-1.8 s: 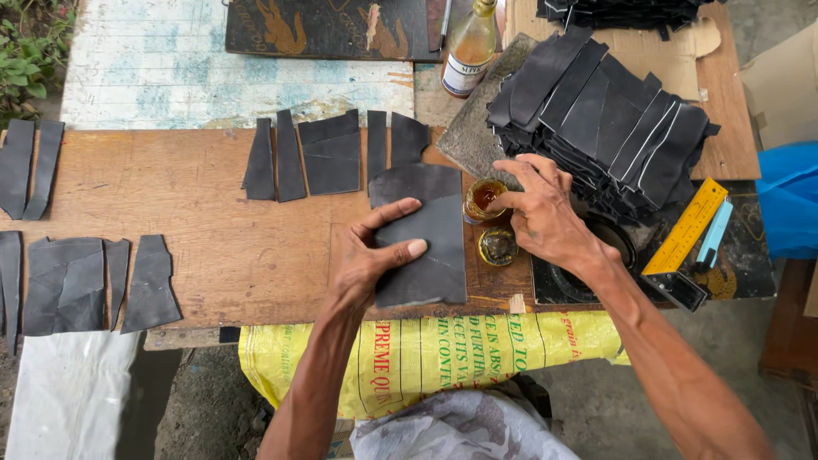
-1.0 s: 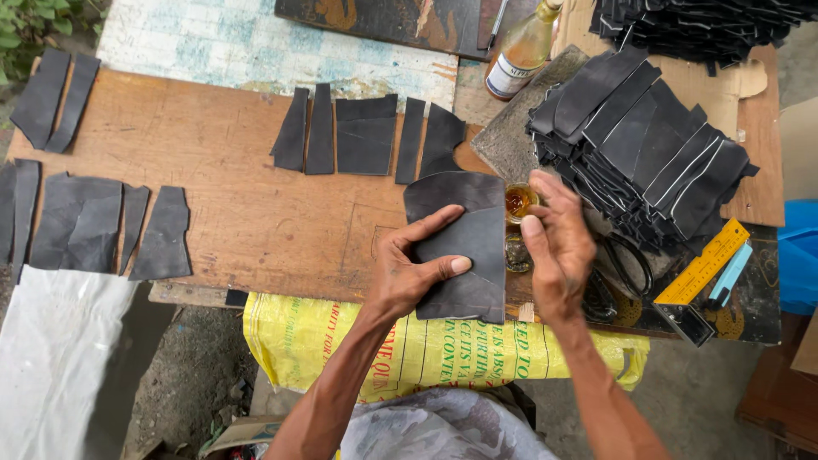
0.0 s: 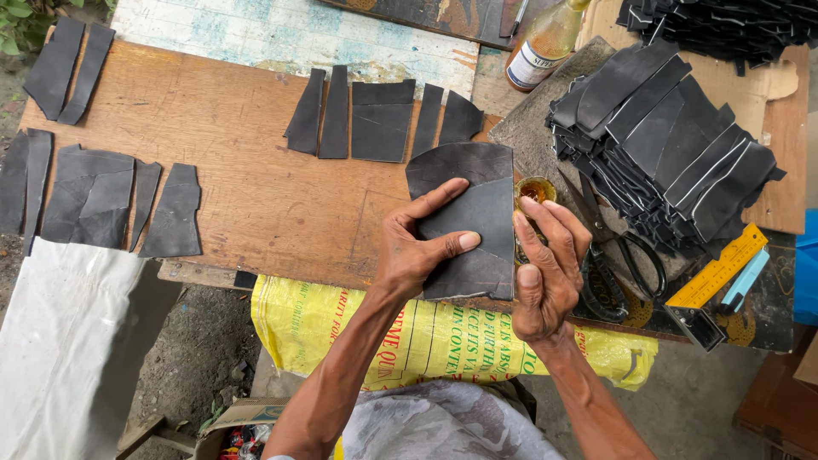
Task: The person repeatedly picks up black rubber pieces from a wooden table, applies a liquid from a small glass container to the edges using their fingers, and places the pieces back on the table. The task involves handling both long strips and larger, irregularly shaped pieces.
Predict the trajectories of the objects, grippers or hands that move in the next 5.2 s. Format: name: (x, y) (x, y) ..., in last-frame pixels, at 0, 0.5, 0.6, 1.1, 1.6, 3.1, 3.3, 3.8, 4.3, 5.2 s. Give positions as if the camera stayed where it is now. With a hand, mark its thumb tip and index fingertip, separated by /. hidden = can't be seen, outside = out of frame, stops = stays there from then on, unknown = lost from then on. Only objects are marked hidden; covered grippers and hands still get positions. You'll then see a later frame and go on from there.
large black rubber piece with a rounded end: (463, 220) (434, 222) (445, 227) (434, 221) (454, 217) (468, 200) (470, 201) (457, 185) (452, 185) (462, 189)
left hand: (478, 244)/(464, 186) (445, 258)/(438, 202) (450, 258)/(448, 212) (446, 258)/(444, 208) (455, 248)/(455, 194) (485, 239)/(465, 168) (485, 242)/(467, 169) (476, 220)/(449, 157) (474, 219)/(445, 158) (481, 226)/(453, 164)
right hand: (535, 264)/(517, 215) (560, 230)/(529, 202) (557, 230)/(531, 207) (565, 214)/(533, 201) (561, 221)/(532, 208) (535, 268)/(528, 212) (533, 270)/(529, 210) (507, 266)/(520, 235) (498, 261)/(514, 239) (544, 249)/(582, 181)

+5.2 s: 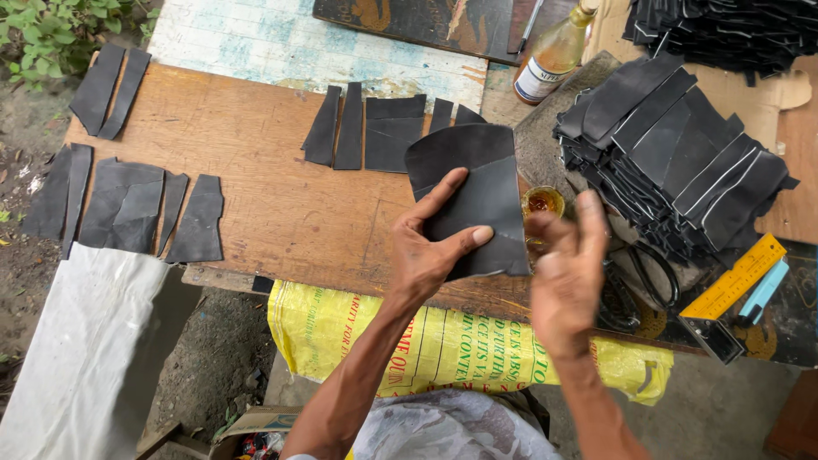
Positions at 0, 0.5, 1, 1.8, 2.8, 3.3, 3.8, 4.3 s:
large black rubber piece with a rounded end: (470, 199) (505, 236) (458, 196) (479, 213) (501, 212) (498, 209) (472, 189) (466, 178)
left hand: (488, 235)/(462, 176) (458, 250)/(451, 194) (441, 239)/(440, 213) (460, 253)/(452, 239) (482, 261)/(479, 239) (481, 258)/(478, 243) (473, 241)/(464, 232) (469, 230)/(455, 216)
right hand: (548, 257)/(588, 191) (562, 209)/(627, 134) (576, 220)/(547, 208) (574, 232)/(548, 220) (565, 233)/(571, 185) (554, 231)/(564, 187) (520, 262)/(521, 227) (531, 266)/(552, 209)

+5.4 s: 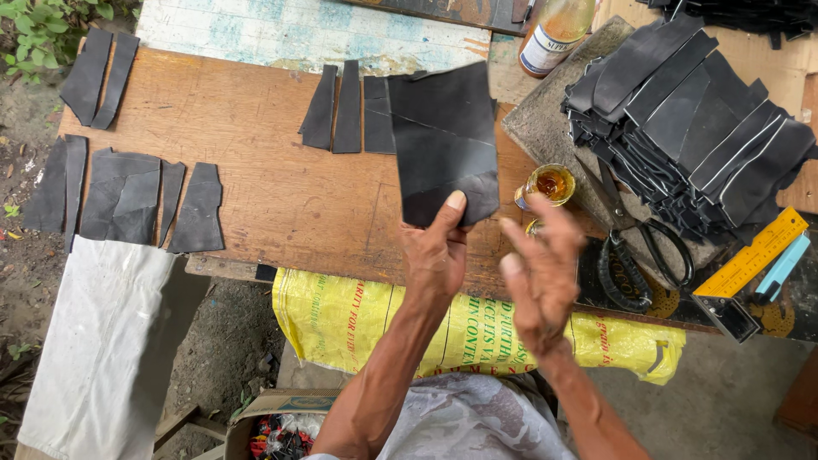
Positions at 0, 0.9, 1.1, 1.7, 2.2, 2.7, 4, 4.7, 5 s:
large black rubber piece with a rounded end: (445, 146) (469, 158) (469, 160) (501, 181) (492, 172) (430, 263) (142, 100) (166, 107) (166, 107)
left hand: (456, 198)/(446, 182) (470, 211)/(466, 194) (472, 208)/(469, 195) (474, 238)/(472, 214) (484, 226)/(480, 208) (368, 266)/(373, 255) (136, 127)/(131, 142) (282, 95)/(299, 102) (678, 192)/(703, 174)
right hand: (512, 252)/(519, 209) (521, 245)/(535, 202) (508, 254)/(516, 211) (556, 188)/(566, 165) (493, 265)/(536, 215) (492, 265)/(512, 183) (386, 274)/(368, 214) (459, 262)/(451, 226) outside

